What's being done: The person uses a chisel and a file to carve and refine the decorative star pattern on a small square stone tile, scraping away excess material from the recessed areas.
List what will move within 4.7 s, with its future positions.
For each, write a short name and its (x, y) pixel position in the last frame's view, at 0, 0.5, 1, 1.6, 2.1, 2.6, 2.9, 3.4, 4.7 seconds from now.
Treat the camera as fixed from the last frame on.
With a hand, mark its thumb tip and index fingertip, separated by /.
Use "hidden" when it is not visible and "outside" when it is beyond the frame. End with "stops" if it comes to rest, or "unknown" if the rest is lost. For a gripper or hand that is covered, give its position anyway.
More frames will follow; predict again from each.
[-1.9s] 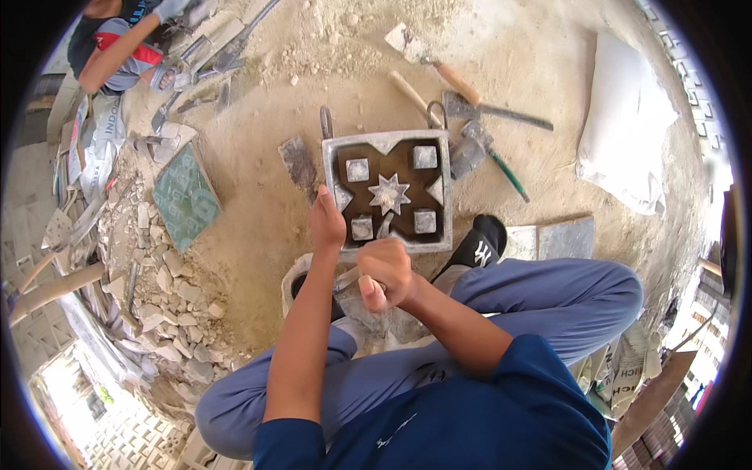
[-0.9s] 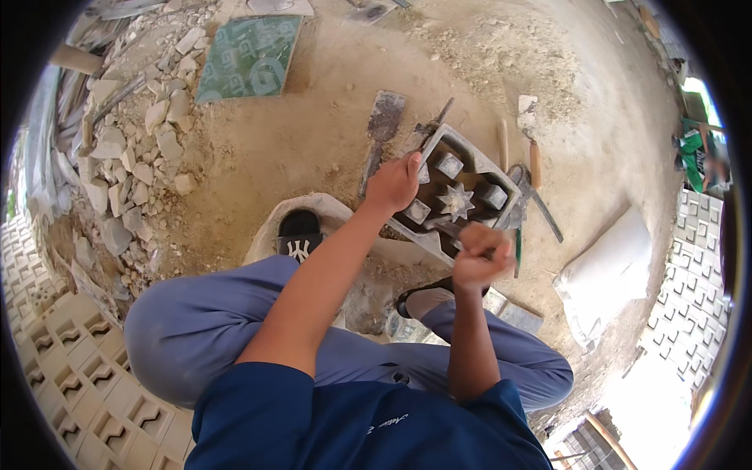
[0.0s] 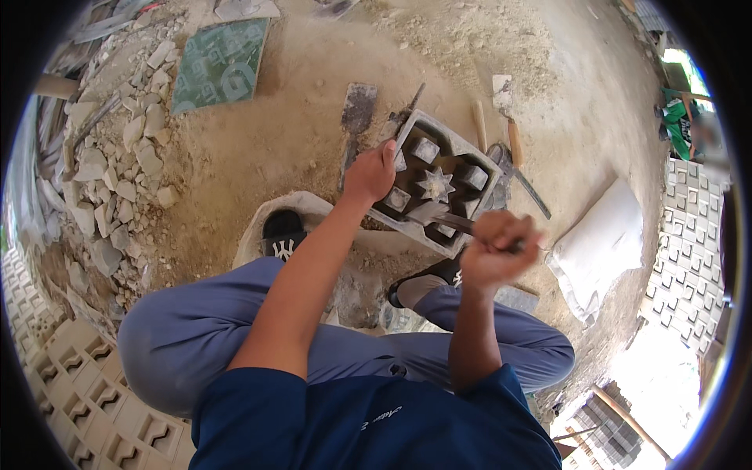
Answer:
metal chisel-like tamping tool: (461, 224) (491, 237) (467, 218) (465, 218) (456, 222) (458, 220) (460, 219) (461, 221) (443, 170)
left hand: (393, 145)/(393, 144) (419, 166)/(419, 131) (419, 175)/(438, 161) (422, 185)/(438, 173) (423, 184)/(439, 171) (422, 182)/(436, 169) (421, 172)/(437, 158) (412, 160)/(419, 129) (398, 143)/(392, 116)
right hand: (546, 236)/(507, 243) (574, 260)/(537, 273) (480, 207)/(479, 231) (493, 202)/(478, 236) (467, 213)/(461, 238) (478, 208)/(465, 236) (464, 206)/(457, 232) (460, 207)/(458, 236) (448, 141)/(453, 173)

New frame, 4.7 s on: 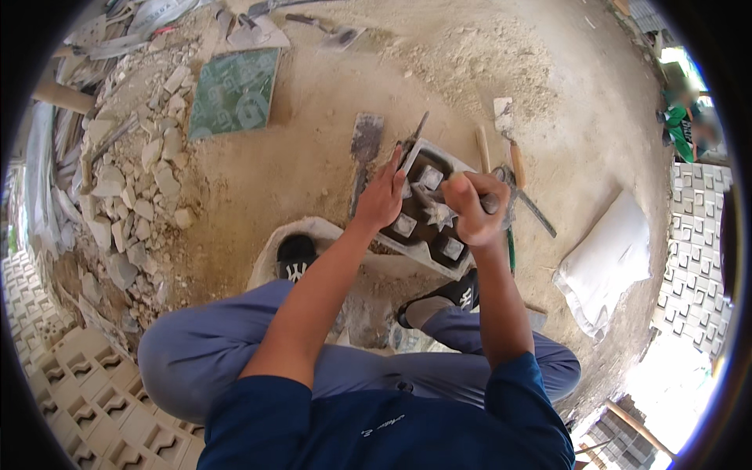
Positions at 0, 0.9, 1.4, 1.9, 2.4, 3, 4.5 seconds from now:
metal chisel-like tamping tool: (444, 197) (444, 200) (449, 197) (448, 200) (495, 188) (443, 198) (448, 190)
right hand: (448, 170)/(454, 200) (459, 170)/(458, 204) (501, 179)/(469, 204) (497, 198)/(470, 218) (611, 188)/(563, 194) (505, 161)/(473, 206) (484, 166)/(469, 210)

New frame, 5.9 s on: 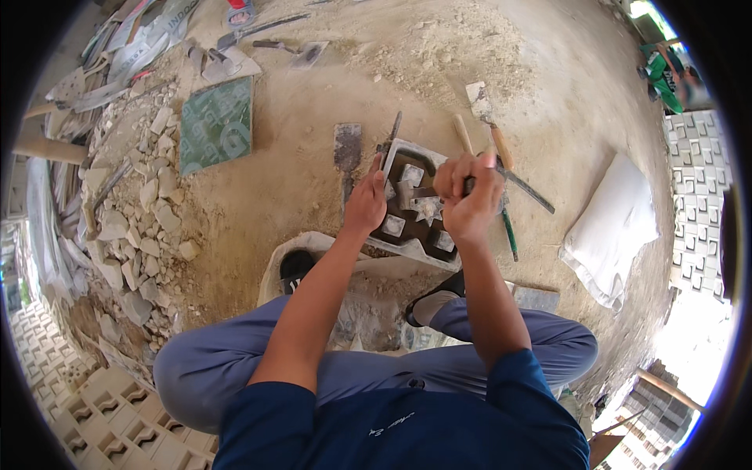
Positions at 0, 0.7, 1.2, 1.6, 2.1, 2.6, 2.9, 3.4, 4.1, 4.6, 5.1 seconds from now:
metal chisel-like tamping tool: (432, 192) (422, 210) (412, 204) (397, 198) (387, 204) (379, 210) (390, 211) (383, 212) hidden hidden hidden
left hand: (381, 172)/(378, 155) (375, 171)/(376, 156) (379, 174)/(378, 159) (381, 172)/(379, 157) (382, 169)/(382, 154) (386, 169)/(385, 160) (388, 171)/(387, 163) (388, 168)/(389, 160) (384, 170)/(385, 161) (386, 170)/(387, 165) (383, 174)/(386, 170)
right hand: (484, 152)/(459, 192) (460, 194)/(445, 227) (460, 183)/(446, 219) (436, 169)/(425, 208) (431, 184)/(416, 219) (414, 185)/(406, 219) (429, 197)/(419, 227) (407, 200)/(414, 235) (386, 203)/(405, 234) (389, 194)/(412, 227) (365, 172)/(388, 205)

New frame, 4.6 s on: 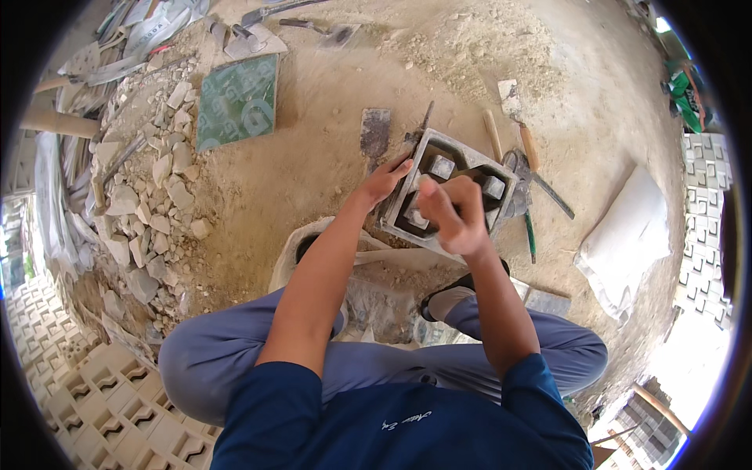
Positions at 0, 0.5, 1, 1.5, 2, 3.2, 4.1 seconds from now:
metal chisel-like tamping tool: hidden hidden (449, 224) (546, 183) (514, 160) (492, 163) (503, 164)
left hand: (412, 159)/(412, 153) (408, 162)/(410, 159) (396, 164)/(394, 166) (432, 149)/(402, 139) (432, 160)/(408, 141) stops
right hand: (425, 185)/(444, 220) (400, 159)/(421, 196) (490, 211)/(466, 235) (602, 193)/(574, 207) (550, 150)/(525, 182) (503, 136)/(494, 167) (501, 149)/(496, 177)

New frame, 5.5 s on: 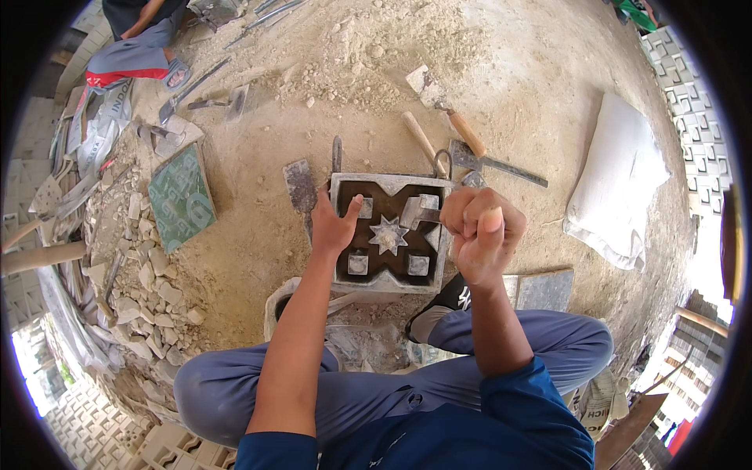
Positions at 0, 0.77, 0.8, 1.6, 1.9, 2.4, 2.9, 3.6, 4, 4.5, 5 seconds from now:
metal chisel-like tamping tool: (435, 215) (433, 218) (427, 218) (414, 216) (423, 226) (430, 209) (445, 210) (421, 218) (427, 225) (427, 221) (416, 216)
right hand: (485, 209)/(468, 230) (417, 190)/(422, 219) (409, 193)/(417, 219) (403, 189)/(406, 207) (427, 216)/(425, 239) (491, 200)/(455, 224) (519, 207)/(469, 228) (440, 211)/(427, 226) (457, 215)/(436, 228) (460, 216)/(439, 232) (458, 201)/(435, 224)

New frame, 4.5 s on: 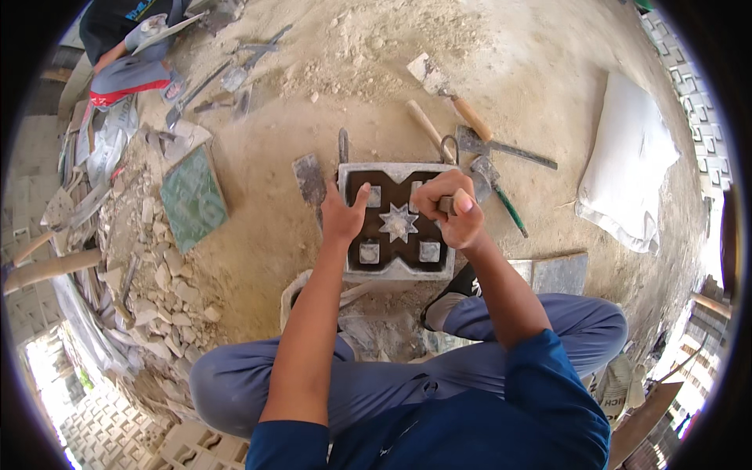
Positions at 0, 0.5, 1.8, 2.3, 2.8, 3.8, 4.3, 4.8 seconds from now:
metal chisel-like tamping tool: (432, 202) (421, 197) (416, 188) (411, 200) (407, 191) (399, 187) (407, 176) (388, 169)
left hand: (367, 186)/(340, 176) (365, 185)/(340, 174) (364, 179)/(340, 168) (363, 181)/(340, 170) (365, 183)/(340, 173) (359, 182)/(343, 162) (425, 177)/(414, 155) (413, 138)/(402, 169)
right hand: (464, 194)/(446, 214) (461, 180)/(442, 206) (447, 146)/(427, 186) (417, 174)/(412, 200) (443, 171)/(424, 192) (396, 148)/(391, 149) (436, 158)/(433, 160) (438, 205)/(445, 198)

